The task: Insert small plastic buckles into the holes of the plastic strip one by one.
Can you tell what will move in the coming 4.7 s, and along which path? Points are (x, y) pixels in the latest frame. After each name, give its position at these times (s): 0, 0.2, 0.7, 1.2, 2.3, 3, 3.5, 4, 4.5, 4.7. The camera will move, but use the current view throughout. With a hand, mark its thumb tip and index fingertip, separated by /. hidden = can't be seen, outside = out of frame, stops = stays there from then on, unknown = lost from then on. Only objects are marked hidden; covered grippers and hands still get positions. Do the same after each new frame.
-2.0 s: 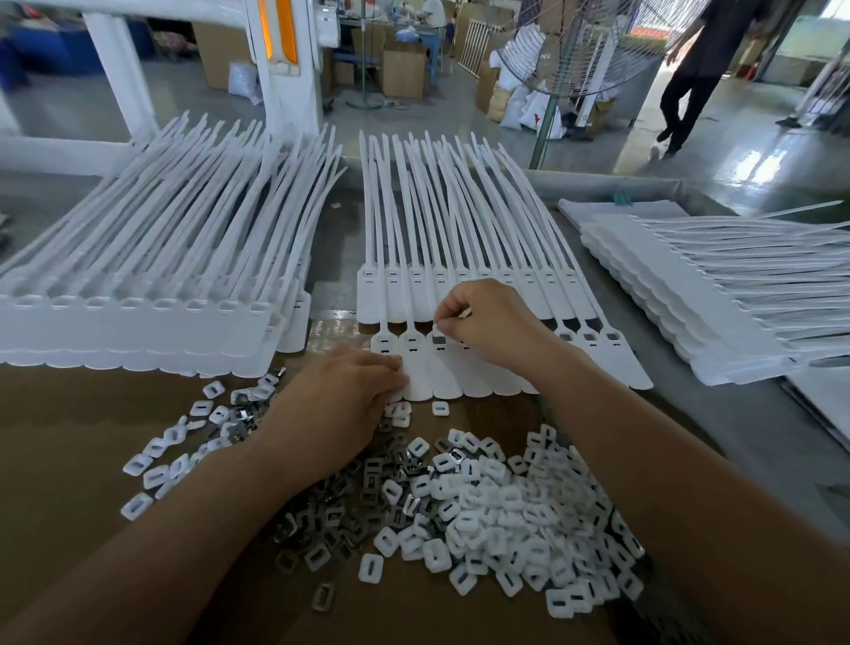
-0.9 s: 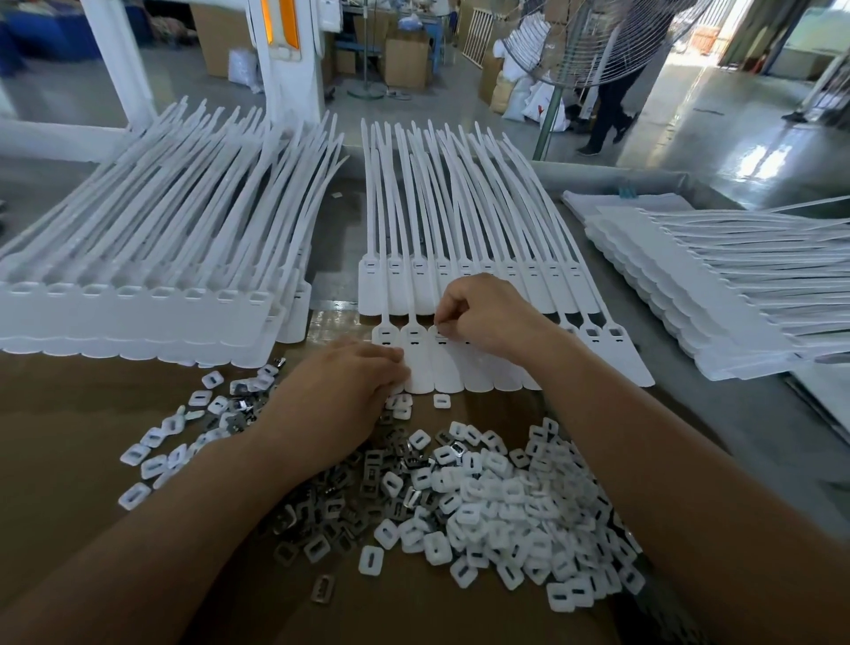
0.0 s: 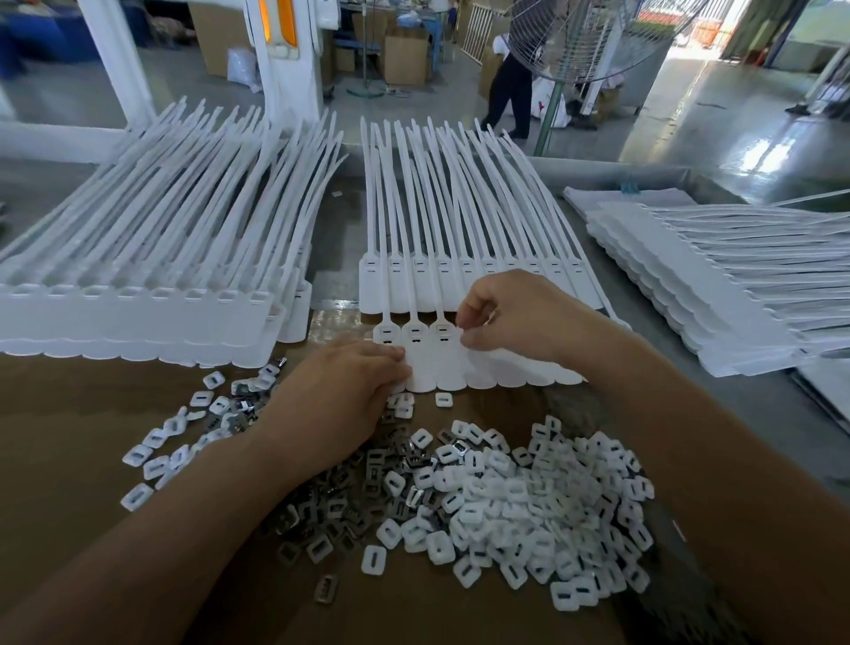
small white plastic buckle: hidden hidden (545, 418) (497, 346) (465, 326) stops
small white plastic buckle: hidden hidden hidden hidden hidden hidden hidden (528, 414) (515, 327) (504, 317)
right hand: (449, 338)/(451, 327) (498, 409)/(493, 393) (536, 420)/(531, 412) (485, 344)/(489, 349) (463, 319)/(461, 322) (465, 317)/(460, 312) (508, 419)/(503, 410) (516, 414)/(523, 413) (510, 341)/(506, 327) (504, 324)/(502, 316)

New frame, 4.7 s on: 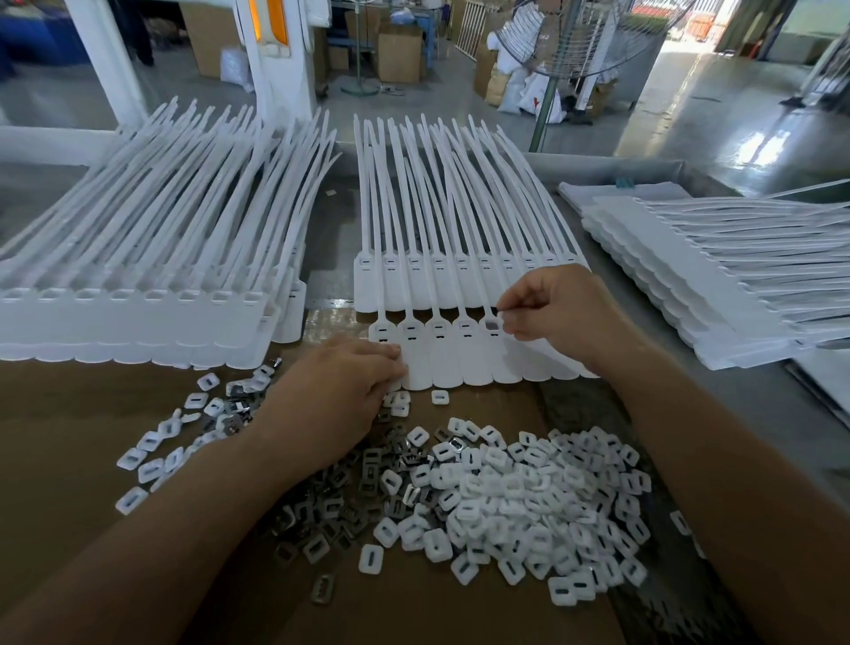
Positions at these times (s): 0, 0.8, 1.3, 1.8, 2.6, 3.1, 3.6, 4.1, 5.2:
small white plastic buckle: (499, 314) (486, 325) (488, 324) (490, 325) (490, 325) (490, 325) (490, 325) (490, 325) hidden
small white plastic buckle: hidden hidden hidden hidden (524, 429) (518, 396) (516, 318) (511, 325) (517, 321)
right hand: (500, 321)/(497, 313) (484, 320)/(477, 316) (480, 322)/(484, 310) (505, 405)/(503, 394) (505, 417)/(500, 428) (508, 390)/(502, 396) (517, 309)/(511, 311) (513, 317)/(507, 318) (519, 307)/(512, 302)

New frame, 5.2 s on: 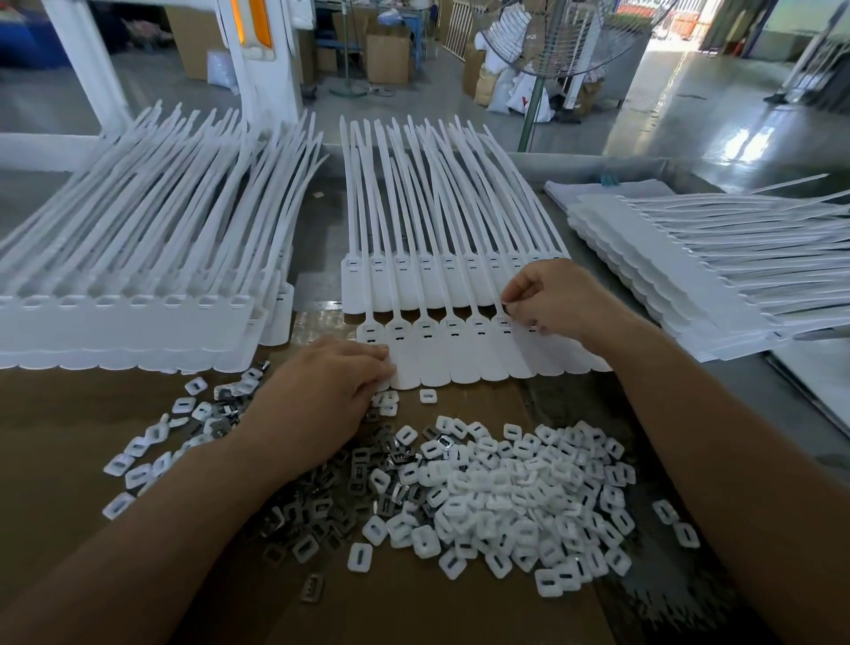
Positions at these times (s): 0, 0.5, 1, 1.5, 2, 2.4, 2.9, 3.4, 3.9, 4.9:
small white plastic buckle: hidden (548, 434) (535, 373) (530, 312) (526, 315) stops
right hand: (506, 305)/(499, 300) (538, 447)/(530, 432) (524, 370)/(535, 377) (528, 316)/(527, 309) (533, 307)/(519, 309) (531, 311)/(519, 315) (528, 313)/(518, 316) (524, 319)/(524, 303) (524, 316)/(520, 308) (533, 410)/(541, 411)

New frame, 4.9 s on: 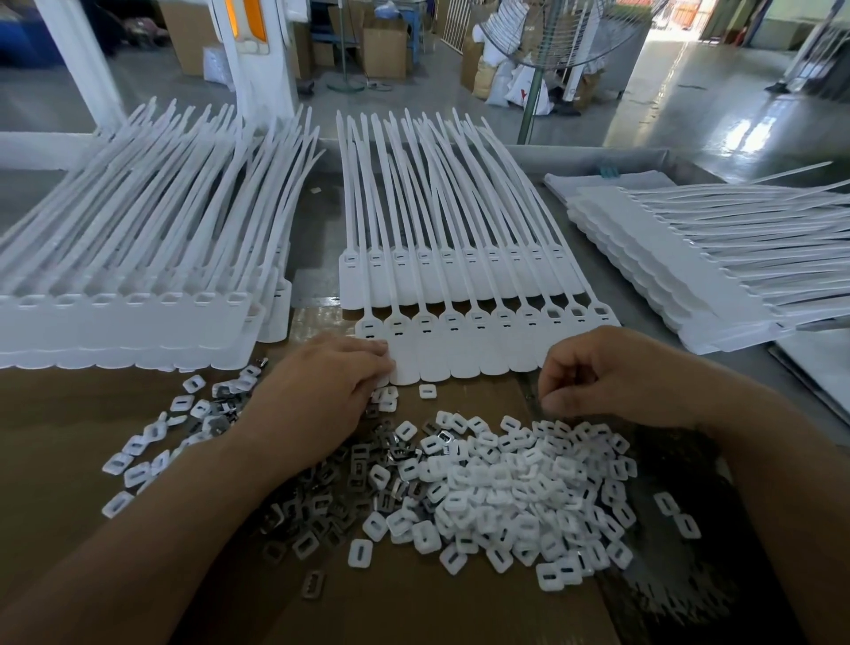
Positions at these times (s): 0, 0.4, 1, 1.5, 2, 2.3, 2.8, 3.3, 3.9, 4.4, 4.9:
small white plastic buckle: (545, 404) (558, 311) (551, 310) (549, 313) (551, 313) (550, 314) (550, 313) (550, 313) (550, 313) (550, 313) hidden
small white plastic buckle: hidden hidden hidden hidden hidden hidden (553, 428) (526, 391) (580, 299) (574, 310) (571, 310)
right hand: (531, 406)/(540, 407) (554, 314)/(553, 313) (553, 307)/(543, 309) (549, 311)/(541, 310) (544, 312)/(547, 300) (545, 310)/(548, 301) (549, 445)/(536, 421) (526, 399)/(514, 393) (578, 294)/(572, 291) (575, 303)/(570, 307) (568, 308)/(564, 303)

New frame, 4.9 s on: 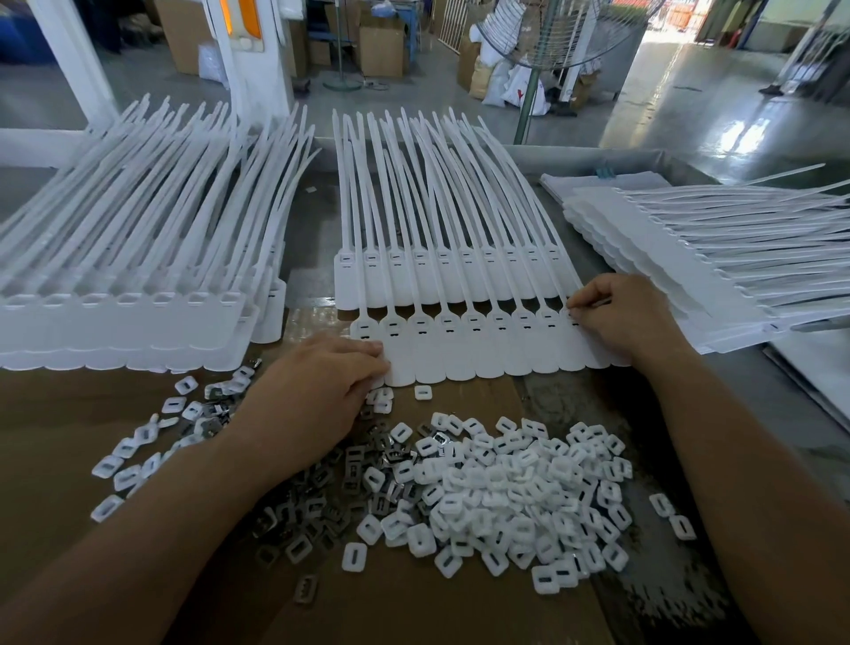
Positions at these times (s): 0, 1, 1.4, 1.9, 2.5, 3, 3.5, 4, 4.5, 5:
small white plastic buckle: hidden hidden (524, 428) (527, 372) (588, 312) (583, 315) (581, 315) (580, 313) (581, 314) hidden
left hand: (378, 369)/(397, 353) (373, 367)/(392, 352) (369, 368)/(391, 351) (373, 365)/(394, 348) (372, 370)/(391, 352) (371, 373)/(388, 356) (372, 370)/(389, 354) (370, 371)/(388, 353) (361, 362)/(381, 341) (364, 362)/(354, 300)
right hand: (566, 309)/(562, 304) (517, 403)/(509, 392) (513, 439)/(517, 424) (523, 374)/(518, 372) (590, 304)/(582, 307) (581, 310)/(574, 310) (581, 310)/(578, 293) (576, 309)/(574, 294) (578, 304)/(577, 296) (577, 367)/(586, 310)

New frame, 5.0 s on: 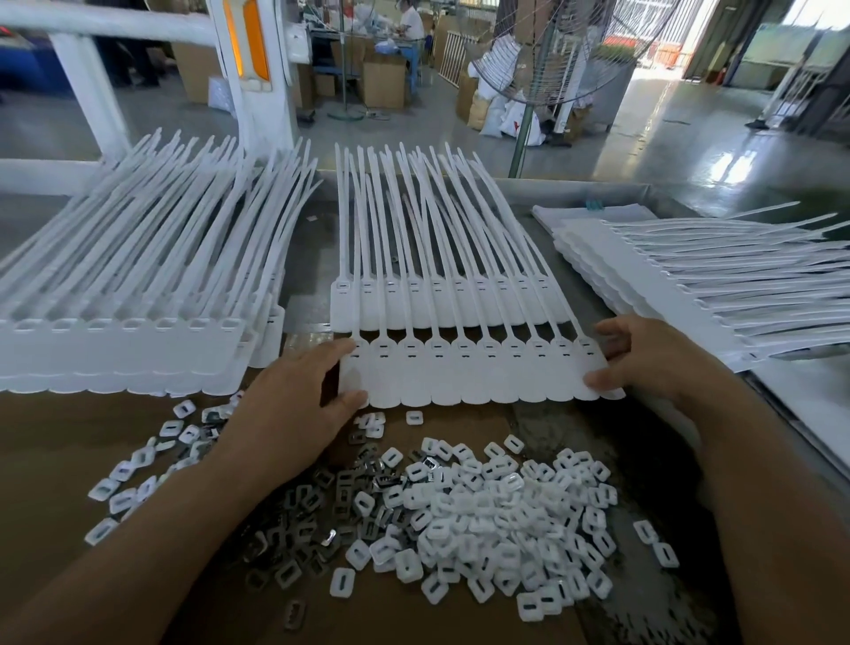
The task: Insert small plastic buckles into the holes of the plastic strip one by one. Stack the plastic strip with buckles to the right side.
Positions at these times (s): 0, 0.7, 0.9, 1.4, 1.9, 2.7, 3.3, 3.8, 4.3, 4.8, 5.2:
white plastic seal strip: (460, 313) (462, 314) (466, 287) (448, 235) (444, 255) stops
white plastic seal strip: (134, 294) (134, 294) (134, 294) (134, 294) (134, 294) (134, 294) (121, 299) (118, 298) (119, 296) (146, 307) (143, 314)
left hand: (369, 383)/(360, 321) (369, 403)/(388, 362) (359, 392)/(377, 342) (336, 326)/(341, 273) (337, 298)/(345, 278) (335, 344)/(345, 322) (262, 359)/(266, 321) (261, 345)/(234, 310) (231, 307)/(220, 294) (193, 258)/(196, 242) (288, 309)/(290, 298)
right hand: (580, 390)/(587, 333) (598, 388)/(595, 328) (598, 370)/(596, 319) (561, 301)/(582, 258) (556, 283)/(568, 266) (527, 307)/(555, 274) (540, 328)/(565, 286) (544, 329)/(567, 289) (544, 331)/(568, 291) (546, 321)/(566, 284) (336, 296)/(333, 337)

